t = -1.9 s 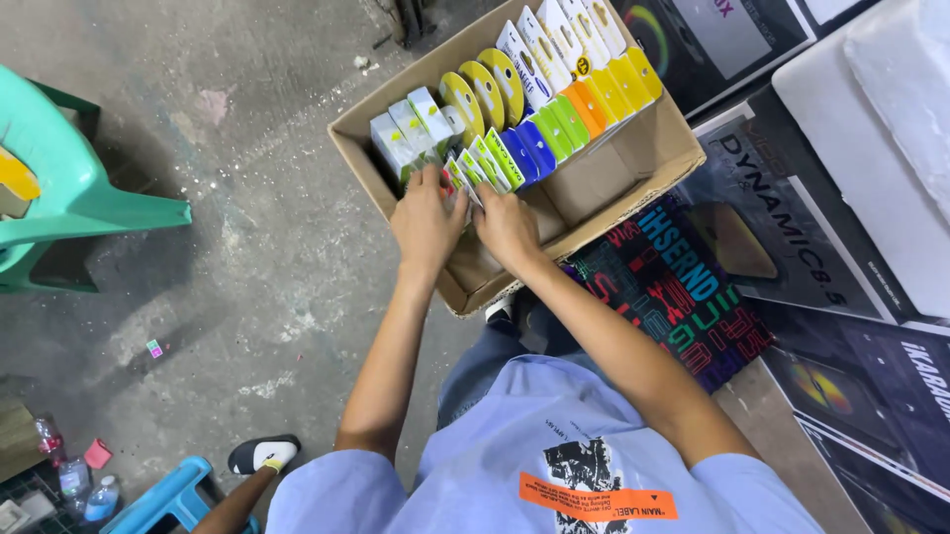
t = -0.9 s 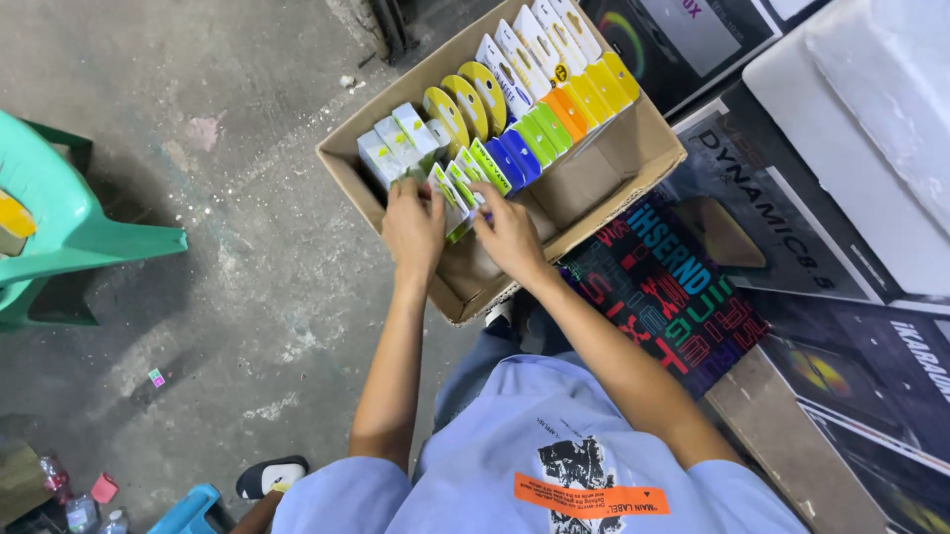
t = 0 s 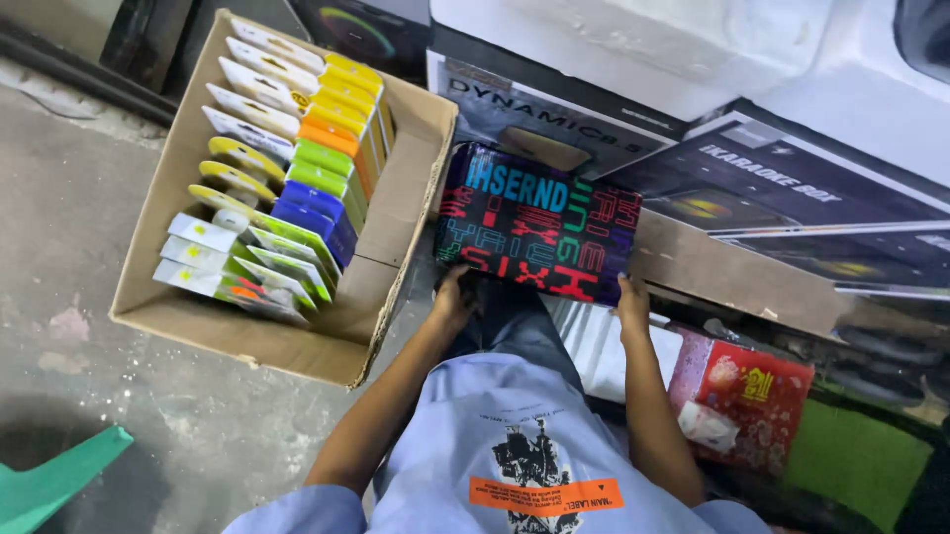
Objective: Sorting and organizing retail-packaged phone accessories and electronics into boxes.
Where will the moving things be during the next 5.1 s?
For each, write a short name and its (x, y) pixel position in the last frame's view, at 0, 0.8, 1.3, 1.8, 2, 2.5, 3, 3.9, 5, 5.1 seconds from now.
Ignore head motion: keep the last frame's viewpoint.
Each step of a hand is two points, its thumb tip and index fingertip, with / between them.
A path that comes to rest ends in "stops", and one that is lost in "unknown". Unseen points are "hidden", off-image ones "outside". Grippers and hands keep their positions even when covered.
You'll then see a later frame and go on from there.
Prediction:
black shoebox with colorful lettering: (540, 225) (582, 179) (582, 148) (544, 197) (556, 201) (504, 208) stops
screen protector pack: hidden hidden hidden hidden hidden hidden hidden (397, 199) (384, 133) (384, 135)
left hand: (464, 265)/(471, 262) (496, 124)/(511, 104) (468, 131)/(500, 118) (468, 160)/(490, 152) (475, 212)/(486, 206) (465, 244)/(449, 219) (455, 214)/(450, 205) (426, 222)/(337, 166) (416, 154)/(337, 123) (418, 155)/(342, 126)
right hand: (621, 274)/(622, 275) (631, 234)/(628, 230) (485, 187)/(485, 165) (478, 184)/(466, 165) (489, 185)/(476, 162) (481, 184)/(463, 165) (489, 188)/(457, 170) (417, 163)/(415, 163) (391, 122)/(377, 99) (392, 123)/(382, 103)

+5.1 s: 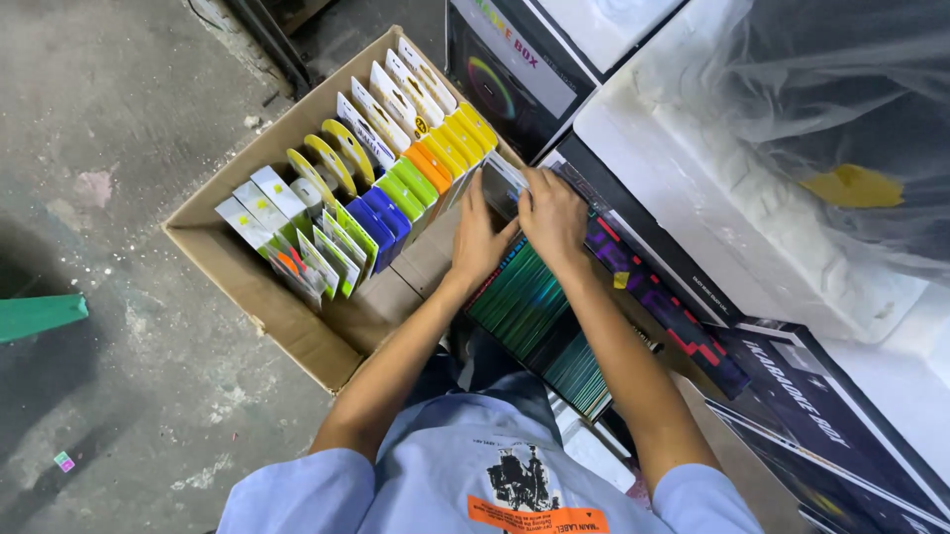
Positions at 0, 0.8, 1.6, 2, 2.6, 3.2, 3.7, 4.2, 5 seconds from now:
screen protector pack: hidden hidden hidden hidden hidden (534, 299) (536, 254) (539, 200) (504, 185)
left hand: (521, 221)/(475, 168) (510, 244)/(512, 213) (519, 328)/(519, 278) (533, 318)/(517, 270) (515, 282)/(510, 282) (512, 307)/(518, 288) (487, 284)/(482, 253) (610, 349)/(624, 320) (626, 326)/(643, 317)
right hand: (522, 190)/(524, 170) (525, 197)/(528, 157) (525, 250)/(523, 239) (555, 282)/(550, 269) (556, 277)/(542, 266) (556, 284)/(543, 245) (582, 240)/(579, 236) (567, 189)/(575, 185) (521, 170)/(521, 157)

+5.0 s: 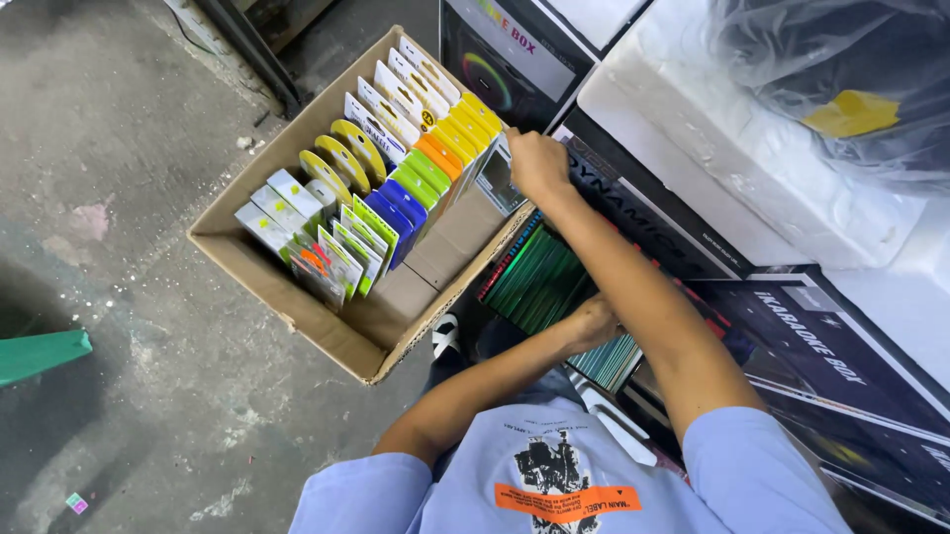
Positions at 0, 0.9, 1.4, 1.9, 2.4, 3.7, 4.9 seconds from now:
black shoebox with colorful lettering: (579, 289) (579, 289) (626, 289) (635, 280) (647, 281) (629, 302) (629, 307)
screen protector pack: hidden hidden hidden hidden hidden (589, 293) (526, 184)
left hand: (634, 299)/(650, 289) (623, 256)/(637, 253) (546, 275)/(543, 255) (549, 295)/(542, 247) (524, 263)/(523, 250) (636, 338)/(604, 242) (571, 201)/(540, 140)
right hand: (517, 156)/(516, 143) (607, 288)/(611, 289) (645, 281)/(645, 267) (649, 275)/(650, 263) (635, 278)/(637, 263) (645, 275)/(630, 280) (666, 274)/(650, 267)

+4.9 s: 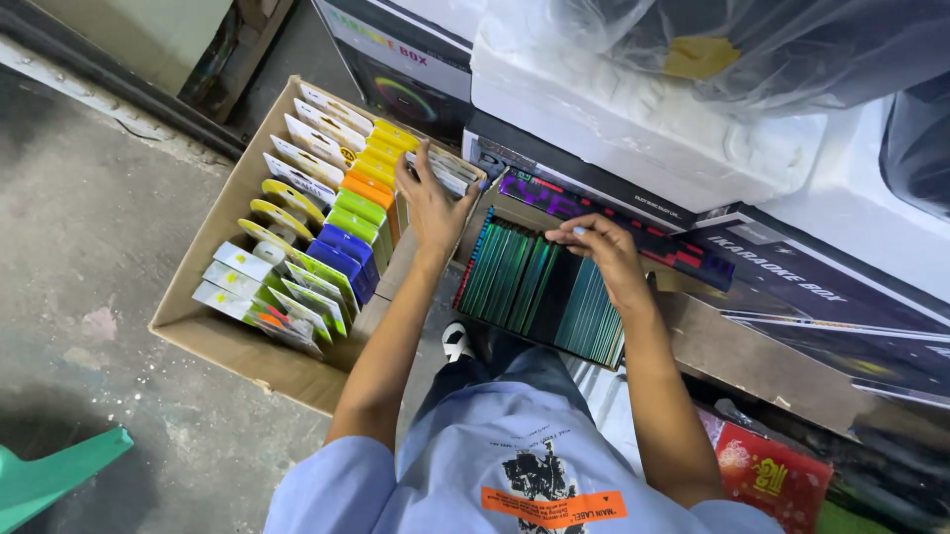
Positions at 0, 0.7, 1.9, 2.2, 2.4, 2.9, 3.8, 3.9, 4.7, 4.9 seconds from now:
screen protector pack: hidden hidden hidden hidden hidden hidden (542, 266) (541, 264) (412, 184) (433, 191)
left hand: (478, 186)/(421, 140) (463, 202)/(446, 174) (518, 298)/(487, 251) (517, 293)/(479, 249) (497, 278)/(482, 250) (484, 270)/(483, 264) (563, 304)/(521, 221) (571, 296)/(524, 216) (444, 204)/(356, 144) (456, 209)/(392, 151)

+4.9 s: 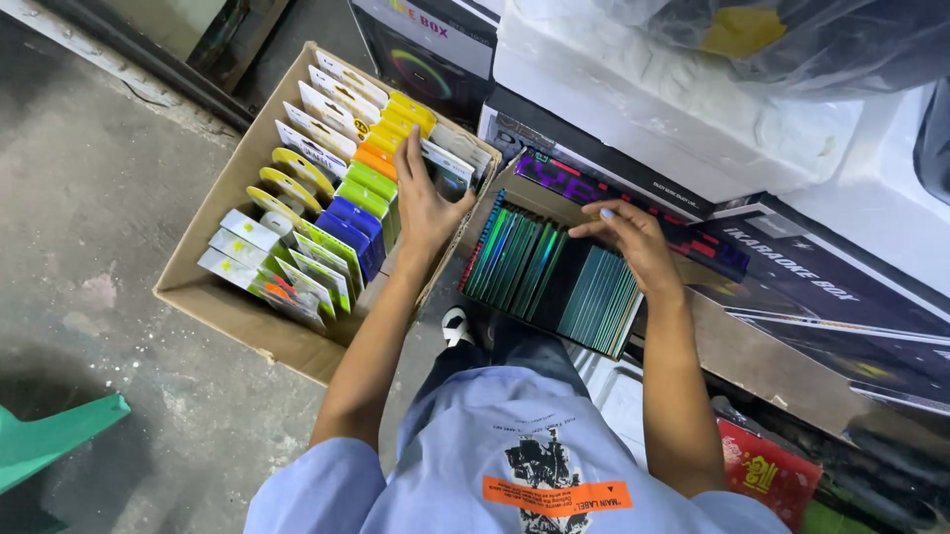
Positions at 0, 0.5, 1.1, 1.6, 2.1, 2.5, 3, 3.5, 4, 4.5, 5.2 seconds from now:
screen protector pack: (447, 172) (452, 180) (454, 192) (458, 178) (452, 175) (452, 175) (452, 175) (452, 175) (452, 175) (452, 175) hidden
screen protector pack: hidden hidden hidden hidden hidden hidden hidden hidden (533, 263) (559, 254) (452, 157)
left hand: (470, 191)/(410, 126) (470, 203)/(428, 140) (438, 181)/(439, 157) (438, 139)/(451, 127) (524, 275)/(520, 245) (528, 288)/(494, 243) (506, 265)/(500, 235) (498, 260)/(497, 252) (493, 259)/(503, 245) (593, 287)/(543, 195) (483, 175)/(423, 97)
right hand: (608, 213)/(588, 209) (609, 212)/(591, 209) (607, 210)/(590, 207) (608, 211)/(591, 207) (600, 210)/(586, 206) (595, 214)/(585, 208) (596, 214)/(587, 209) (596, 212)/(587, 208) (597, 216)/(584, 212) (594, 227)/(582, 218) (616, 209)/(594, 212)

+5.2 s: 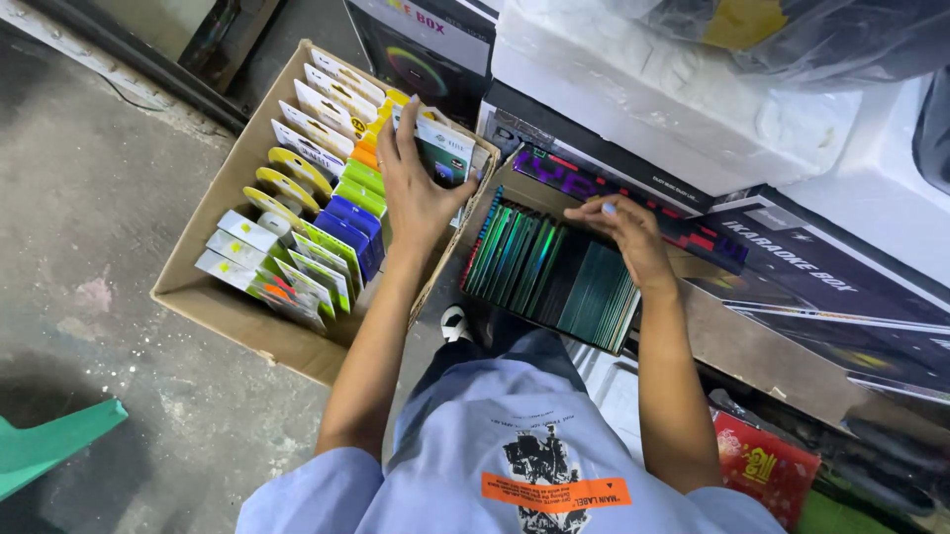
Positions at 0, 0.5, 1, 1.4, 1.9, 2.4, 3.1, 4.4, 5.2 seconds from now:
screen protector pack: (441, 160) (454, 172) (457, 177) (447, 182) (447, 182) (447, 182) (447, 182) (447, 182) hidden
screen protector pack: hidden hidden hidden hidden hidden hidden hidden (512, 262) (447, 186)
left hand: (473, 177)/(409, 100) (483, 187)/(424, 132) (448, 194)/(444, 148) (505, 251)/(510, 217) (518, 293)/(499, 244) (500, 268)/(498, 242) (513, 275)/(499, 256) (531, 297)/(473, 221) (461, 195)/(442, 152)
right hand: (609, 207)/(588, 209) (608, 210)/(589, 209) (602, 210)/(584, 209) (594, 209)/(581, 208) (592, 211)/(579, 210) (592, 215)/(579, 214) (595, 213)/(583, 212) (583, 224)/(570, 201) (583, 218)/(564, 208)

